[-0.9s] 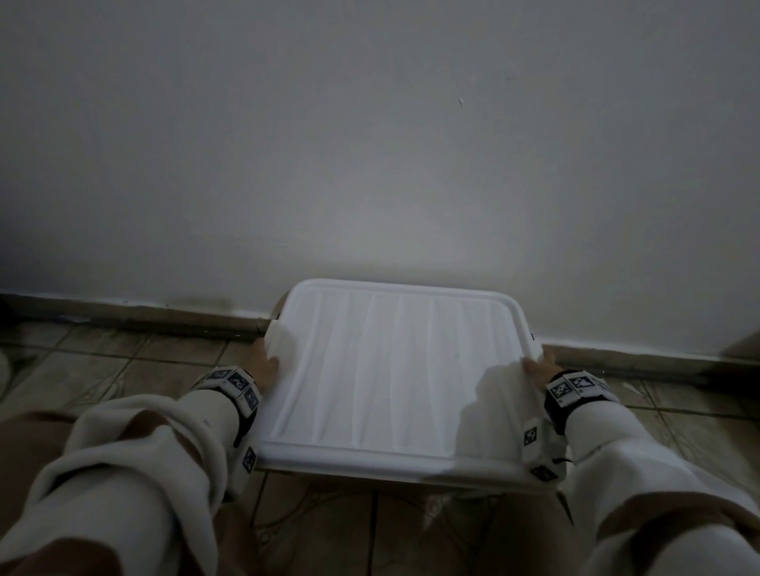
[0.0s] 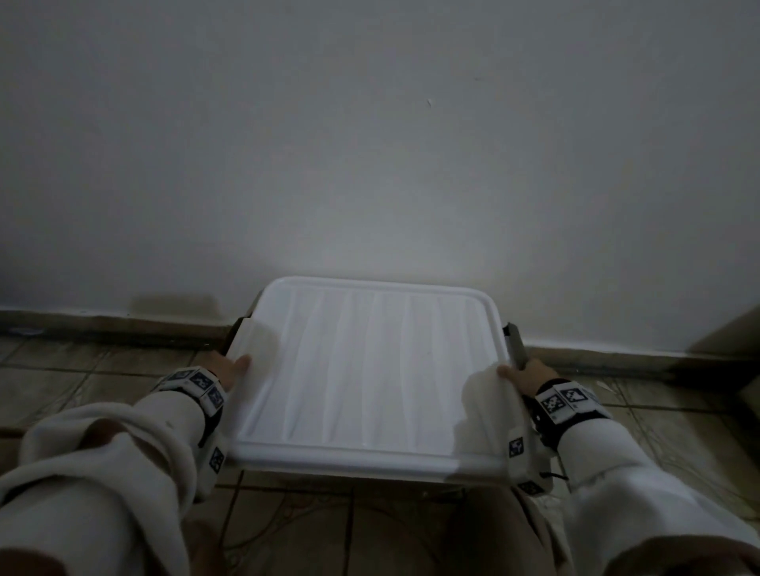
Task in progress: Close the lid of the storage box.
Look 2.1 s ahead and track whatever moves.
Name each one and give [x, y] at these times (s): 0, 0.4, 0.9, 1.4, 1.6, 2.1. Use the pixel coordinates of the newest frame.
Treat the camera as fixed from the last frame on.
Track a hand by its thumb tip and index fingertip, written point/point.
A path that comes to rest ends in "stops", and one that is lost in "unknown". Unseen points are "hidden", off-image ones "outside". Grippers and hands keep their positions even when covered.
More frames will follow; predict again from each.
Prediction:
left hand: [250, 354]/[217, 362] [248, 357]/[219, 367] [249, 357]/[223, 333] [243, 352]/[227, 338] [264, 358]/[242, 330] [342, 402]/[336, 360]
right hand: [500, 368]/[523, 375] [511, 369]/[515, 374] [485, 341]/[521, 349] [483, 339]/[520, 348] [484, 341]/[522, 347] [465, 392]/[481, 356]

